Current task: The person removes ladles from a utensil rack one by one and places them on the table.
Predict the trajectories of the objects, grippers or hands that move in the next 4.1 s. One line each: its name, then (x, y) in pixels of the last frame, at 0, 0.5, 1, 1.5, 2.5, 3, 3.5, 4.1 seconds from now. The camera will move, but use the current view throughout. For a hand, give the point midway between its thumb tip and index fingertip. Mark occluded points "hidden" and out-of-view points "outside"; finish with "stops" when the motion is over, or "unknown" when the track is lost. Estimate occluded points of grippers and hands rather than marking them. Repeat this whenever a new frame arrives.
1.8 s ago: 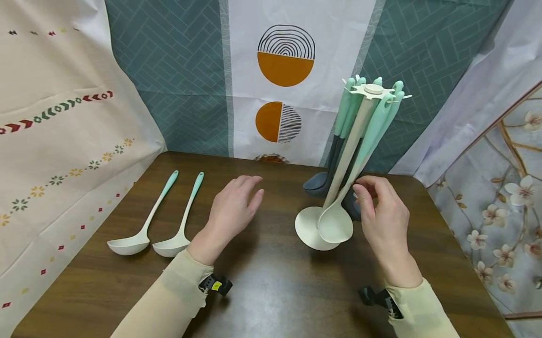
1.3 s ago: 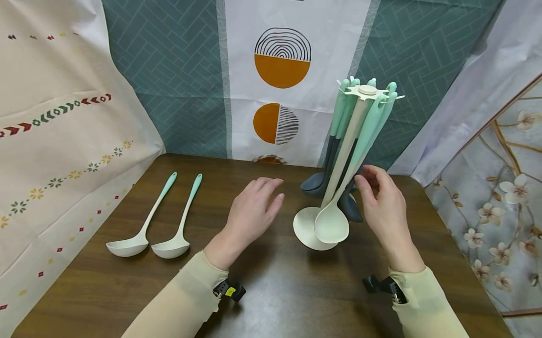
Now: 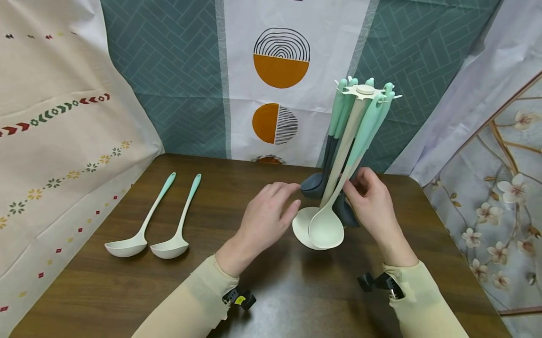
white ladle with mint handle: (345, 178) (345, 177) (338, 178) (325, 177) (319, 176) (314, 174) (312, 173) (309, 171)
left hand: (297, 196) (293, 196) (289, 195) (294, 196) (308, 202) (303, 201) (299, 201) (296, 200)
right hand: (344, 181) (333, 182) (333, 186) (327, 191) (324, 192) stops

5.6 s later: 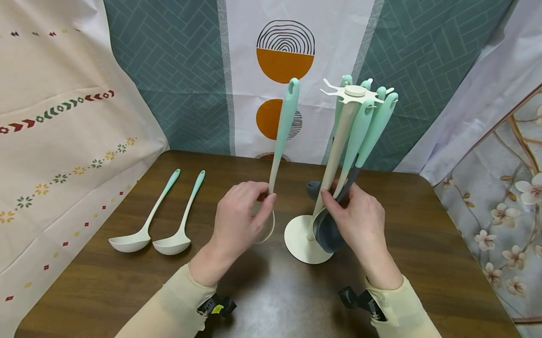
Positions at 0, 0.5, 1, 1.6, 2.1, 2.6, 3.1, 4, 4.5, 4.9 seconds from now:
white ladle with mint handle: (275, 167) (253, 170) (240, 172) (233, 183) (232, 194) (223, 204) (215, 207) (219, 212) stops
left hand: (270, 194) (251, 197) (239, 197) (229, 202) (226, 212) (214, 223) (209, 223) (211, 229) stops

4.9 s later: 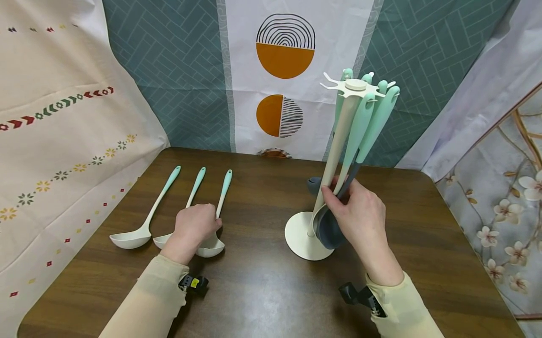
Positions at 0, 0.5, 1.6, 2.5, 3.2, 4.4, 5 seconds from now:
dark gray ladle with mint handle: (357, 166) (357, 167) (363, 168) (379, 171) (377, 171) (374, 173) (363, 172)
white rotating utensil rack: (333, 161) (333, 162) (340, 163) (355, 164) stops
left hand: (211, 226) (210, 211) (224, 194) (228, 195) (243, 202) (269, 205) (262, 206)
right hand: (327, 186) (326, 187) (332, 186) (347, 190) (343, 189) (359, 196) (344, 197)

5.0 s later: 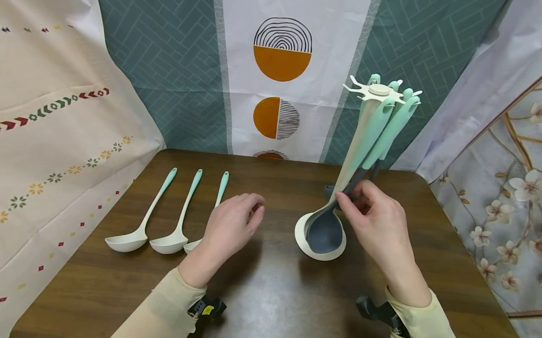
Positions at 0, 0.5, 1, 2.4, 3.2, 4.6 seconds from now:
dark gray ladle with mint handle: (360, 174) (365, 173) (363, 172) (343, 171) (343, 170) (325, 171)
left hand: (260, 208) (258, 208) (255, 208) (260, 209) (265, 209) (280, 203)
right hand: (341, 199) (359, 183) (335, 187) (337, 205) (357, 187) (339, 199)

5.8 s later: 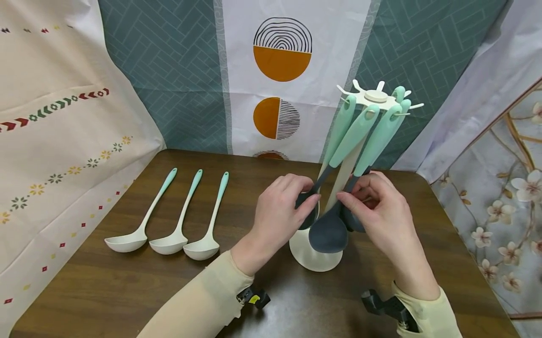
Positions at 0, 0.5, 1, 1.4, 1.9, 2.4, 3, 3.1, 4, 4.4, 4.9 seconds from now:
dark gray ladle with mint handle: (328, 172) (329, 171) (326, 173) (323, 176) (297, 171) (278, 163) (262, 171) (261, 173) (257, 182) (257, 187) (255, 193)
left hand: (313, 193) (316, 192) (314, 194) (311, 196) (293, 191) (277, 188) (258, 196) (257, 198) (254, 204) (252, 209) (249, 213)

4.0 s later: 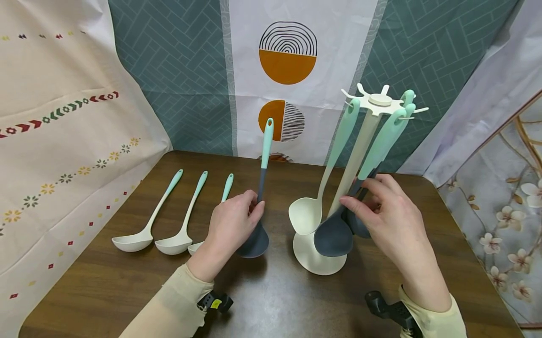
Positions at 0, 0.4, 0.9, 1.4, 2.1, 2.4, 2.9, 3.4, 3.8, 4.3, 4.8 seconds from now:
dark gray ladle with mint handle: (262, 184) (261, 189) (259, 194) (258, 199) (257, 205) (257, 206) (257, 208) (256, 211) stops
left hand: (258, 206) (256, 211) (253, 215) (252, 218) (251, 222) stops

